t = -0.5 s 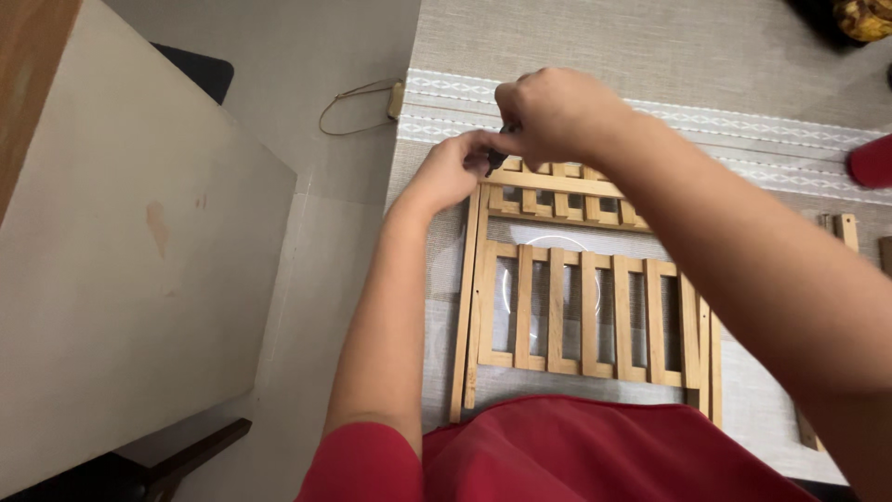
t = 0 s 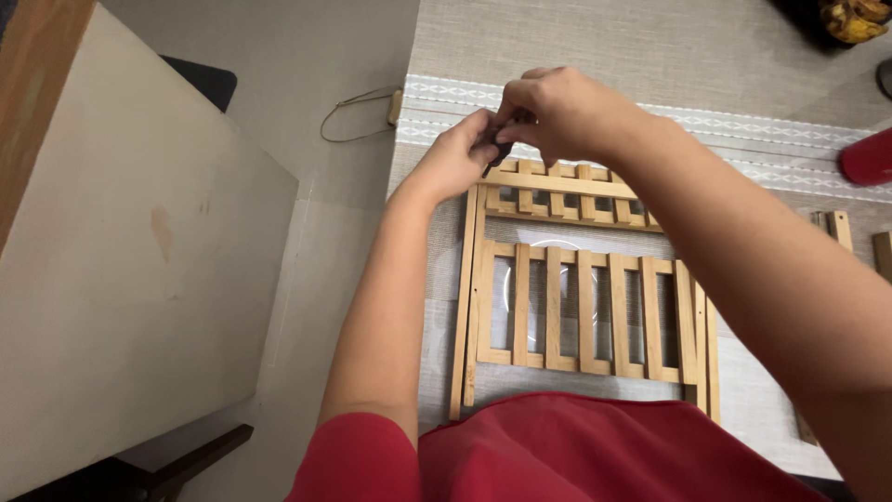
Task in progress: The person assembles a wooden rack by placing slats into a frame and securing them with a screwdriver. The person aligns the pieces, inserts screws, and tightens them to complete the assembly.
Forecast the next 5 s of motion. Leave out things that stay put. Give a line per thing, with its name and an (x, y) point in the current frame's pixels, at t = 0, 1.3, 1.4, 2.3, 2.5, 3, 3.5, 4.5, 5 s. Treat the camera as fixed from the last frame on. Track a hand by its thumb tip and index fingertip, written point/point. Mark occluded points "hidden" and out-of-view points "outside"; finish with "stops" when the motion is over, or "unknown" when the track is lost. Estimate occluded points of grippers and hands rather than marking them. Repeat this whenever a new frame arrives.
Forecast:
left hand: (498, 146)/(506, 128) (503, 153)/(506, 126) (501, 147)/(505, 124) (507, 150)/(521, 130) (504, 155)/(501, 130) (491, 157)/(503, 134) (494, 163)/(498, 146) (490, 189)/(478, 173) (492, 191)/(479, 172)
right hand: (508, 137)/(518, 123) (510, 144)/(511, 122) (506, 144)/(515, 124) (512, 127)/(531, 144) (497, 162)/(502, 113) (500, 155)/(519, 132) (497, 148)/(498, 135) (480, 138)/(510, 127) (497, 166)/(497, 148)

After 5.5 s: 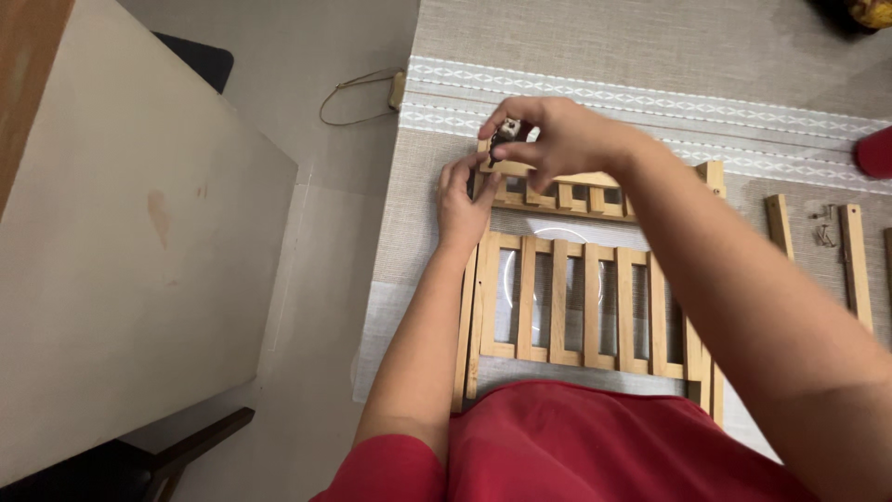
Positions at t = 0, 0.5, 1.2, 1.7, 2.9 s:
small black screwdriver with silver end: (502, 141) (497, 135) (507, 135) (500, 144) (724, 330)
left hand: (498, 175)/(483, 157) (503, 180)/(483, 152) (505, 177)/(484, 155) (501, 179)/(480, 162) (484, 287)/(445, 251)
right hand: (503, 170)/(491, 142) (474, 143)/(516, 129) (523, 141)/(505, 117) (496, 156)/(501, 124) (718, 327)/(720, 323)

